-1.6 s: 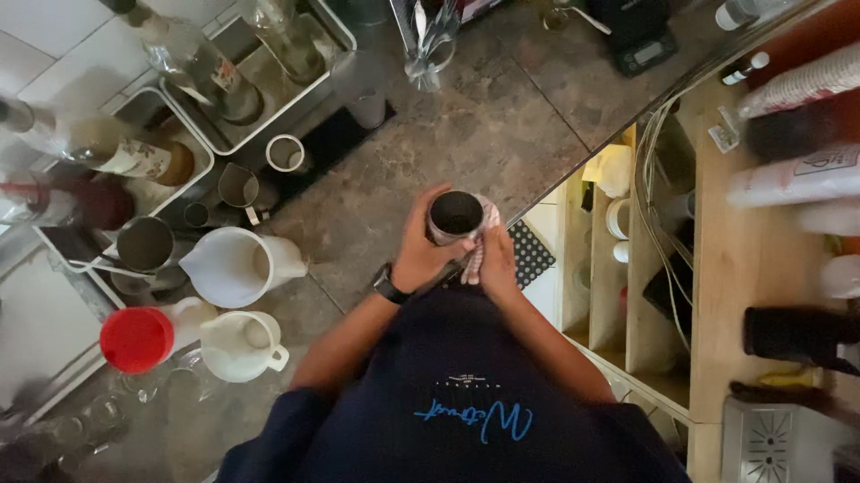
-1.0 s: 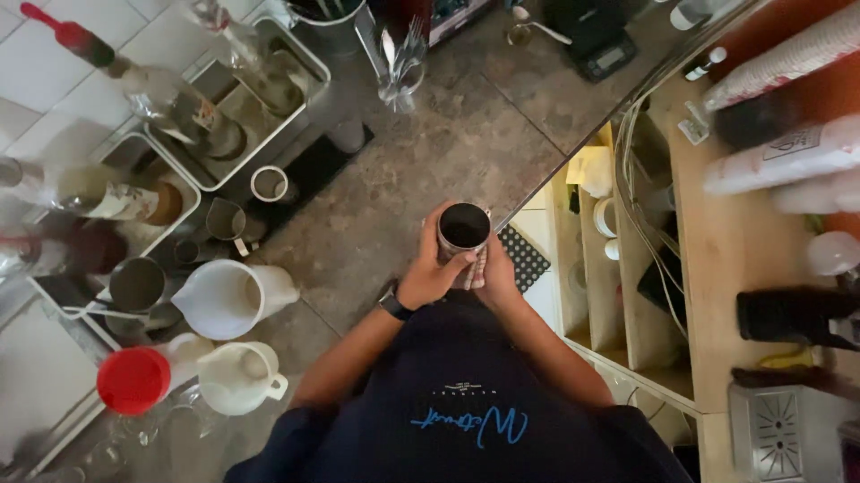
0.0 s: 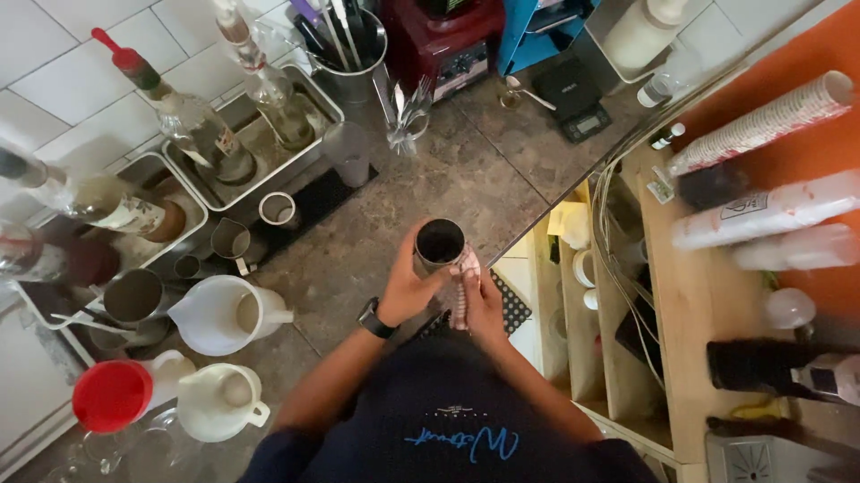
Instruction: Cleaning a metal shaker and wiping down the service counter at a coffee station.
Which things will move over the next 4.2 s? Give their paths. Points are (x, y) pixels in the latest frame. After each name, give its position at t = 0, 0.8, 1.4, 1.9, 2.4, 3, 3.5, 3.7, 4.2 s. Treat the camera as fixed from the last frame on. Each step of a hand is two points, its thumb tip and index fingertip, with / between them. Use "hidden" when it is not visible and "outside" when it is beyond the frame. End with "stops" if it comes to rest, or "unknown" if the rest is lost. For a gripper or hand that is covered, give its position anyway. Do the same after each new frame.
metal shaker tin: (439, 247) (457, 267) (453, 270) (449, 265) (454, 262) (462, 272) (446, 261) stops
left hand: (455, 265)/(428, 216) (462, 287)/(445, 235) (462, 288)/(442, 236) (457, 282)/(436, 238) (461, 283)/(441, 233) (469, 290)/(450, 241) (451, 276)/(439, 233) (445, 270)/(428, 225) (452, 276)/(433, 234)
right hand: (475, 270)/(463, 271) (480, 258)/(459, 270) (489, 262)/(464, 274) (479, 258)/(461, 272) (483, 241)/(458, 263) (498, 263)/(468, 280) (490, 251)/(466, 263) (476, 250)/(447, 251) (479, 266)/(459, 268)

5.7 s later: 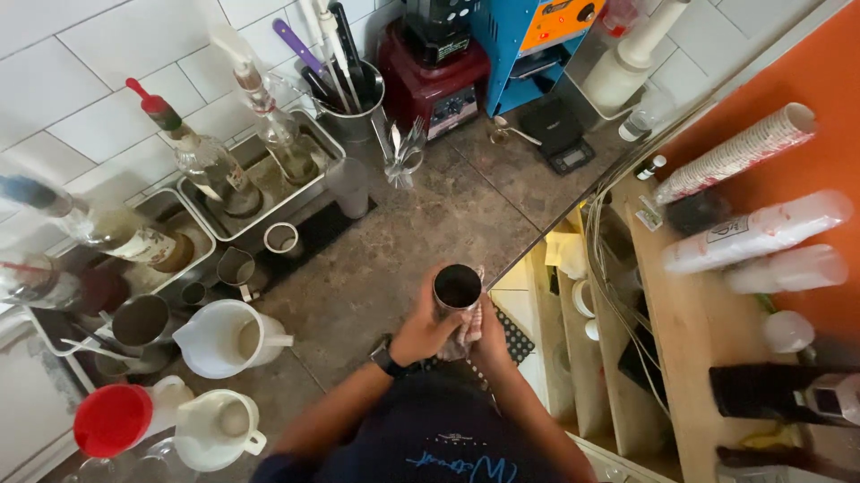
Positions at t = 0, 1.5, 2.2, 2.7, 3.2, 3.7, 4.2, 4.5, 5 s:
metal shaker tin: (457, 291) (451, 290) (455, 297) (438, 288) (456, 312) (411, 258) (408, 237) (413, 231) (413, 231)
red and white checked cloth: (468, 327) (460, 310) (463, 319) (466, 315) (455, 289) (466, 343) (463, 339) (461, 326) (459, 323)
left hand: (467, 313)/(449, 262) (455, 303)/(436, 267) (461, 318)/(443, 276) (469, 311)/(428, 275) (471, 346)/(454, 284) (431, 275)/(401, 243) (429, 249)/(400, 226) (429, 258)/(378, 222) (364, 206)/(319, 173)
right hand: (484, 286)/(467, 306) (476, 290)/(455, 289) (477, 287)/(454, 311) (468, 312)/(477, 282) (493, 304)/(486, 304) (487, 321)/(474, 322) (491, 312)/(466, 317) (487, 304)/(466, 304) (477, 310)/(463, 306)

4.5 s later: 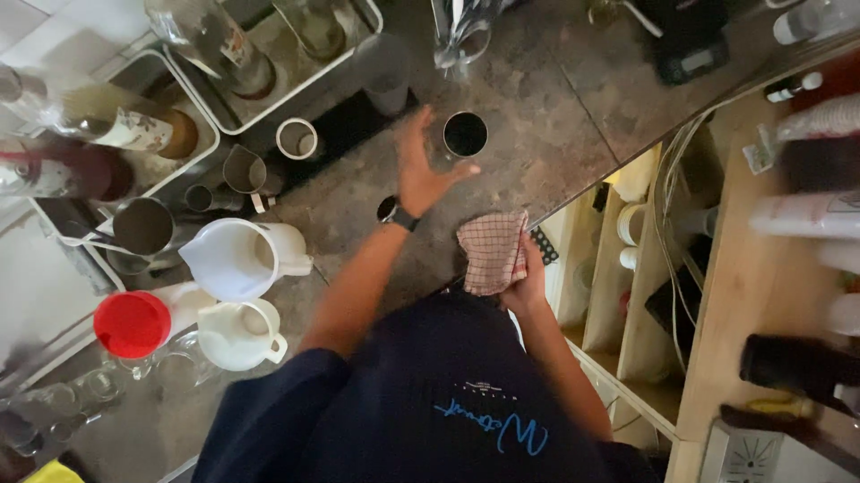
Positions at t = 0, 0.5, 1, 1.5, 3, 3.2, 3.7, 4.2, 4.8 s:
red and white checked cloth: (493, 250) (492, 247) (506, 241) (502, 289) (504, 247) (507, 248) (482, 281) (511, 253) (507, 266)
translucent plastic shaker cup: (384, 75) (384, 75) (464, 209) (496, 279) (497, 256) (490, 250) (476, 240) (492, 245) (501, 254)
left hand: (479, 169)/(427, 110) (413, 83)/(363, 24) (479, 229)/(434, 161) (497, 303)/(498, 215) (483, 252)/(470, 203) (513, 277)/(475, 201) (486, 263)/(462, 197) (507, 280)/(479, 199) (489, 249)/(469, 193)
right hand: (529, 233)/(504, 226) (517, 239)/(501, 230) (528, 233)/(507, 235) (519, 235)/(494, 245) (535, 237)/(485, 268) (524, 243)/(481, 271) (506, 239)/(479, 228) (501, 272)/(534, 216) (515, 267)/(535, 224)

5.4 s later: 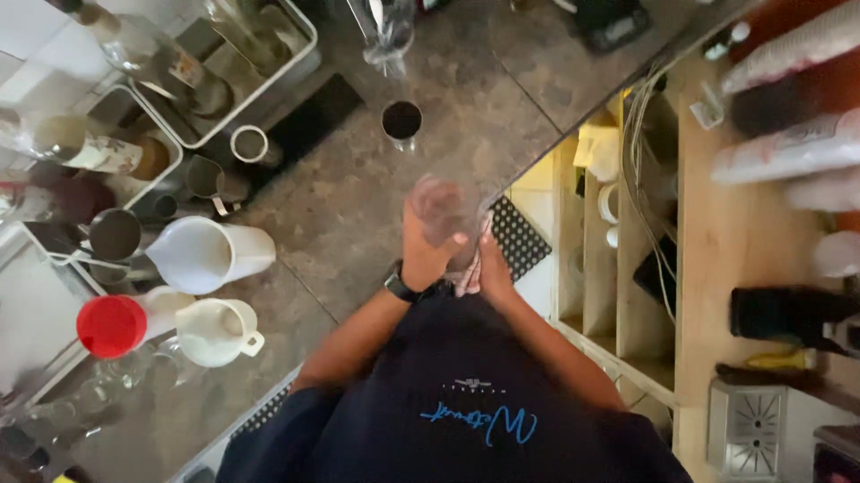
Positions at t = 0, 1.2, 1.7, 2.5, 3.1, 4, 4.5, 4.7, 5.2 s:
red and white checked cloth: (472, 266) (554, 254) (536, 247) (514, 247) (489, 225) (464, 230) (452, 232) (454, 236) (437, 220)
translucent plastic shaker cup: (445, 215) (572, 208) (547, 205) (497, 205) (320, 56) (326, 43) (307, 56) stops
small steel cup with white rim: (254, 146) (254, 146) (254, 146) (254, 146) (254, 146) (254, 146) (254, 146) (248, 111) (394, 208)
left hand: (466, 238)/(453, 193) (564, 228)/(518, 161) (537, 210)/(509, 167) (516, 229)/(476, 170) (356, 68)/(295, 41) (367, 63)/(301, 32) (274, 121)/(238, 92) (274, 115)/(244, 89) (424, 217)/(405, 186)
right hand: (487, 238)/(489, 215) (556, 238)/(559, 224) (542, 212)/(555, 178) (525, 198)/(516, 226) (513, 196)/(506, 216) (492, 199)/(486, 228) (469, 213)/(455, 208) (468, 218)/(458, 212) (428, 221)/(424, 202)

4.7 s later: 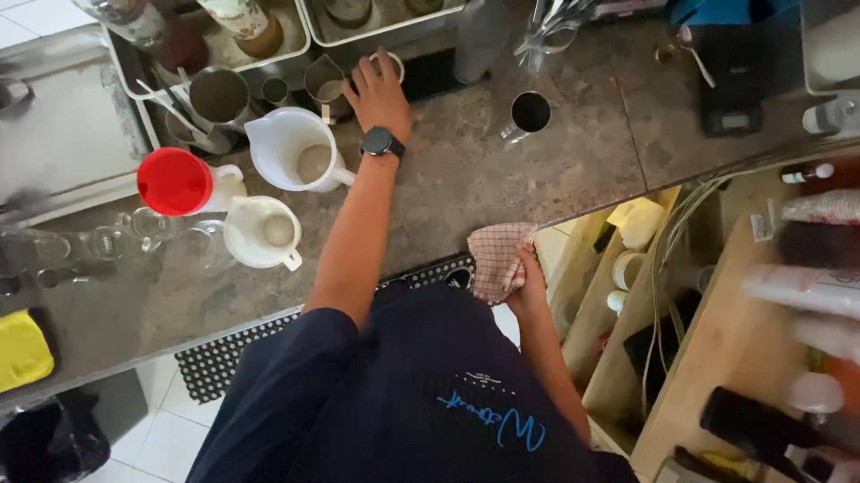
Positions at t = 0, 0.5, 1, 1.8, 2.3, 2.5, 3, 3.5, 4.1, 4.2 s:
red and white checked cloth: (500, 260) (505, 240) (497, 247) (487, 252) (493, 260) (499, 245) (504, 239) (529, 251) (511, 240) (513, 237)
small steel cup with white rim: (387, 71) (491, 216) (481, 219) (477, 214) (488, 215) (488, 217) (466, 211) (513, 238) (503, 211) (502, 221)
left hand: (388, 83)/(379, 49) (502, 234)/(489, 198) (486, 228)/(474, 191) (492, 217)/(468, 176) (504, 231)/(492, 178) (502, 231)/(492, 182) (465, 207)/(451, 171) (513, 231)/(491, 205) (505, 226)/(500, 190) (502, 224)/(493, 194)
right hand: (521, 250)/(512, 240) (500, 238)/(497, 220) (487, 235)/(485, 233) (487, 247)/(497, 215) (518, 226)/(503, 233) (521, 229)/(515, 224) (524, 237)/(510, 224) (531, 246)/(533, 220) (539, 233)/(524, 230) (527, 210)/(518, 217)

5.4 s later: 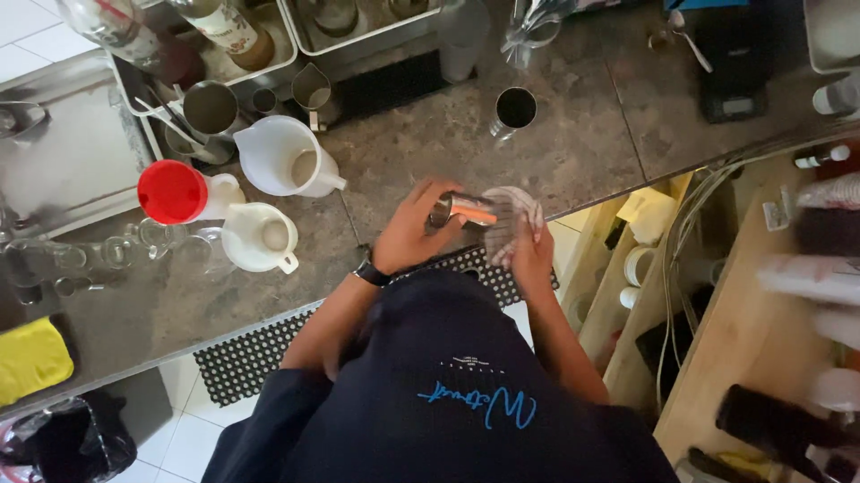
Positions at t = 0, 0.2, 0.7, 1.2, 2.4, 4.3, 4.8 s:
red and white checked cloth: (515, 221) (501, 224) (522, 241) (505, 263) (504, 267) (514, 205) (514, 214)
small steel cup with white rim: (464, 211) (463, 211) (461, 211) (469, 217) (479, 219) (486, 173) (490, 185)
left hand: (462, 218)/(462, 190) (462, 213)/(461, 182) (451, 208)/(458, 182) (460, 209)/(466, 182) (465, 216)/(478, 184) (498, 196)/(484, 126) (493, 205)/(488, 143)
right hand: (519, 218)/(521, 210) (498, 241)/(496, 202) (550, 223)/(539, 196) (489, 281)/(498, 235) (487, 298)/(500, 251) unknown

